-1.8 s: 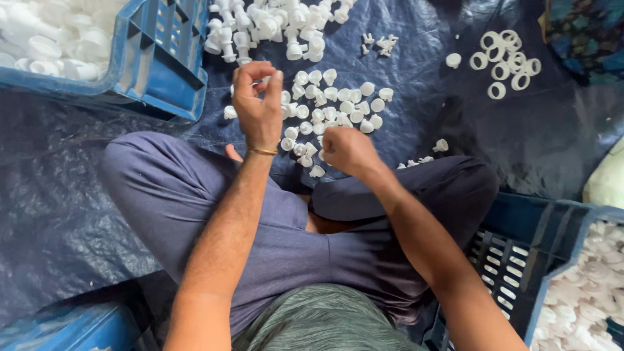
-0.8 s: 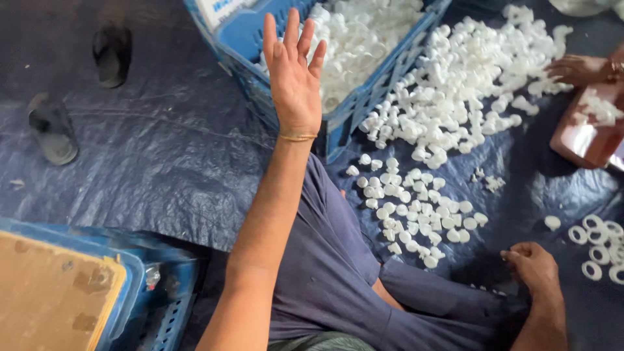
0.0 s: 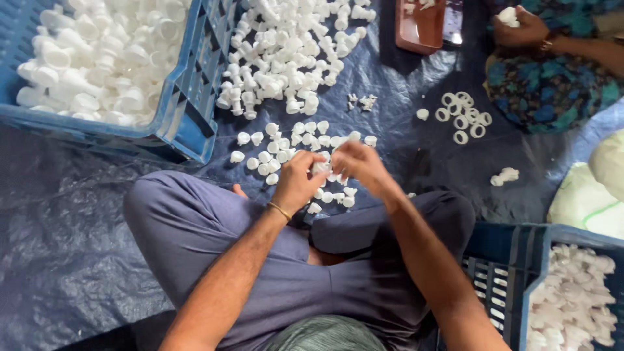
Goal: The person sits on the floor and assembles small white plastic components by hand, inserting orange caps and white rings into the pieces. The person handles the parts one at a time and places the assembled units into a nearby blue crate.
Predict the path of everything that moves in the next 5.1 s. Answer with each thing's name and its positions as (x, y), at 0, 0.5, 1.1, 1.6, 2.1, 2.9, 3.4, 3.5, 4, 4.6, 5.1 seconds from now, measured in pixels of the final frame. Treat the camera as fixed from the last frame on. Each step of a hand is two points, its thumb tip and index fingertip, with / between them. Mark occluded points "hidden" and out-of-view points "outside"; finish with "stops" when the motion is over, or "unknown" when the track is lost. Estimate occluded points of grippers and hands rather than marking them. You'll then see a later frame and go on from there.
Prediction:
white plastic cap: (320, 168) (312, 153) (307, 149) (322, 161) (324, 160) (329, 158) (332, 157) (346, 158) hidden hidden hidden
left hand: (324, 175)/(321, 163) (318, 158)/(314, 152) (314, 157)/(309, 150) (323, 169)/(325, 155) (323, 170)/(325, 158) (326, 167)/(327, 156) (315, 159)/(313, 150) (290, 157)/(284, 150) (274, 193)/(271, 189) (309, 206)/(300, 196) (315, 205)/(306, 193)
right hand: (336, 156)/(336, 155) (353, 102)/(360, 92) (357, 93)/(361, 86) (333, 157)/(334, 143) (337, 155)/(339, 146) (324, 147)/(325, 138) (339, 164)/(339, 149) (350, 159)/(350, 145) (417, 188)/(429, 175) (383, 211)/(389, 190) (367, 209)/(376, 174)

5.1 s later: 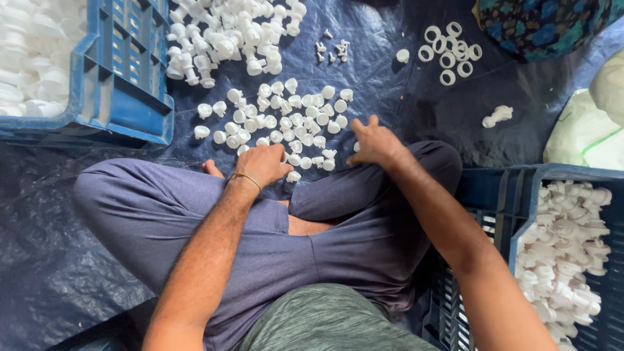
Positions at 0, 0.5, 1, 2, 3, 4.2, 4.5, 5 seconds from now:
white plastic cap: hidden hidden hidden (276, 115) (293, 125) (379, 101) (398, 96) (398, 96)
left hand: (292, 169)/(281, 158) (296, 165)/(287, 149) (317, 142)/(310, 110) (283, 123)/(279, 105) (305, 133)/(297, 113) (291, 141)/(287, 129) (304, 142)/(308, 139) (232, 81)/(220, 64)
right hand: (350, 165)/(355, 125) (377, 94)/(381, 87) (334, 102)/(335, 97) (346, 51)/(350, 53) (299, 122)/(304, 119) (377, 109)/(382, 103) (345, 81)/(344, 71) (342, 50)/(344, 49)

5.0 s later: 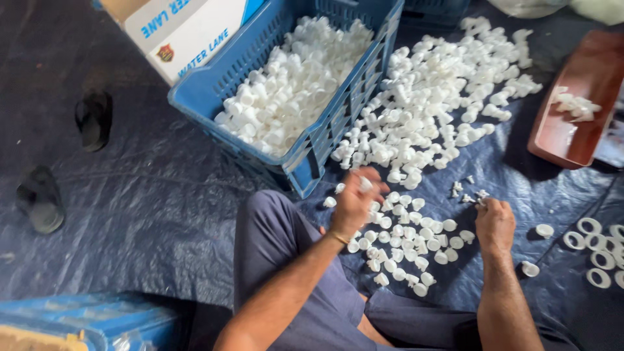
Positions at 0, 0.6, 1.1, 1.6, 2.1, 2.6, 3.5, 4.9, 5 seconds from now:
white plastic cap: (364, 183) (326, 176) (306, 171) (380, 246) (394, 248) (414, 248) (499, 257) hidden hidden
left hand: (378, 188)/(376, 173) (344, 172)/(339, 160) (301, 159)/(315, 161) (380, 232)/(389, 241) (392, 235)/(397, 239) (383, 207)/(354, 158) (337, 219)/(337, 221) (402, 220)/(403, 219) (403, 216)/(403, 216)
right hand: (480, 201)/(483, 201) (434, 181)/(423, 176) (541, 197)/(521, 196) (385, 256)/(389, 254) (391, 249)/(394, 246) (407, 247)/(410, 240) (489, 259)/(499, 249) (468, 203)/(472, 197) (470, 202)/(475, 198)

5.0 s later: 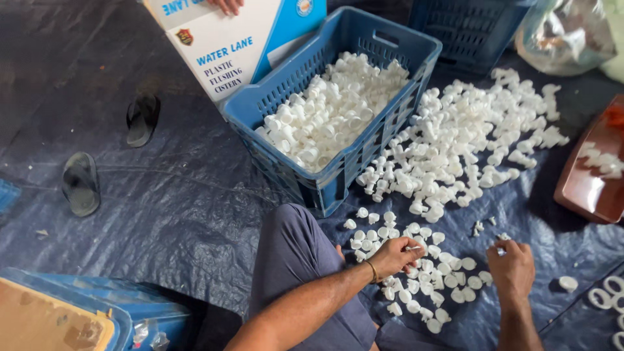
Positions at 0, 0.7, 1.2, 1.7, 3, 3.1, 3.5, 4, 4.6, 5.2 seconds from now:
white plastic cap: (413, 249) (429, 263) (409, 235) (408, 223) hidden hidden (415, 265) (418, 277) (413, 293) (456, 283)
left hand: (424, 249)/(423, 249) (438, 258)/(436, 259) (406, 216)/(417, 232) (416, 218)/(422, 217) unknown
right hand: (493, 245)/(498, 243) (438, 267)/(439, 264) (527, 156)/(509, 153) outside (427, 282)/(431, 278) (427, 280)/(430, 275) (427, 283)/(428, 278) (424, 293)/(424, 287) (412, 293)/(426, 291) (451, 287)/(451, 282)

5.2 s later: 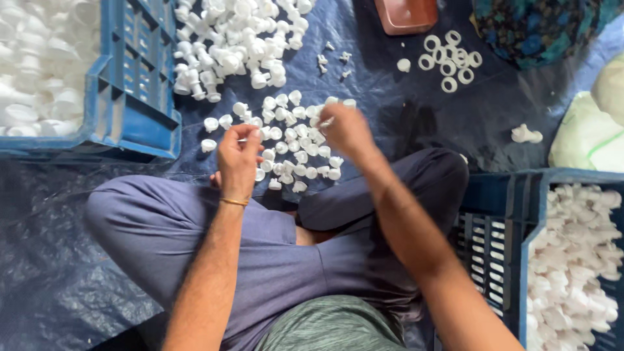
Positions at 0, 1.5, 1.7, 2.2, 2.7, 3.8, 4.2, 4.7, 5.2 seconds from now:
white plastic cap: (404, 65) (404, 65) (380, 91) (284, 152) (276, 148) (280, 149) (280, 148) (302, 145) (343, 145)
left hand: (258, 133)/(257, 130) (303, 146)/(301, 143) (301, 146)/(300, 143) (311, 149)/(310, 128) (295, 140)/(297, 131) (304, 145)/(303, 136) (303, 144)/(304, 135) (303, 155)/(307, 139) (275, 136)/(269, 126)
right hand: (323, 129)/(321, 124) (407, 80)/(409, 77) (376, 89)/(373, 84) (318, 134)/(319, 130) (308, 146)/(305, 143) (305, 146)/(308, 138) (303, 142)/(312, 134) (311, 146)/(312, 130) (353, 146)/(356, 138)

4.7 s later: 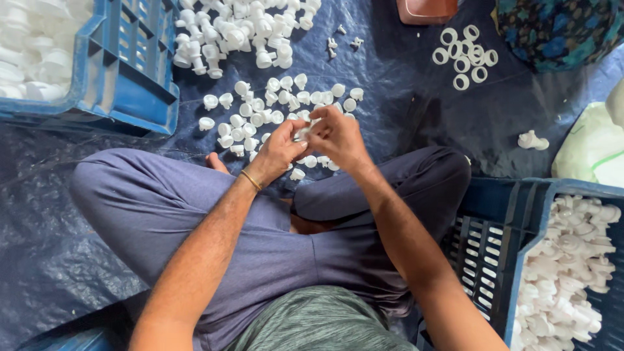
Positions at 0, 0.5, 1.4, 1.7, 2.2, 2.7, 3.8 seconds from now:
reddish-brown plastic tray: (426, 11) (426, 11) (426, 11) (426, 11) (426, 11) (426, 11) outside
white plastic cap: (303, 134) (352, 138) hidden hidden hidden hidden hidden
bunch of small grey pins: (343, 42) (343, 42) (343, 48) (387, 47) hidden hidden hidden
left hand: (303, 142)/(308, 126) (276, 120)/(270, 109) (284, 128)/(278, 118) (282, 126)/(277, 117) (287, 121)/(281, 113) (278, 111)/(274, 105) (340, 165)/(341, 158)
right hand: (313, 133)/(315, 117) (355, 138)/(359, 129) (338, 58)/(332, 41) (384, 47)/(382, 41) (398, 42)/(393, 31) (382, 42)/(380, 36) (388, 36)/(414, 3)

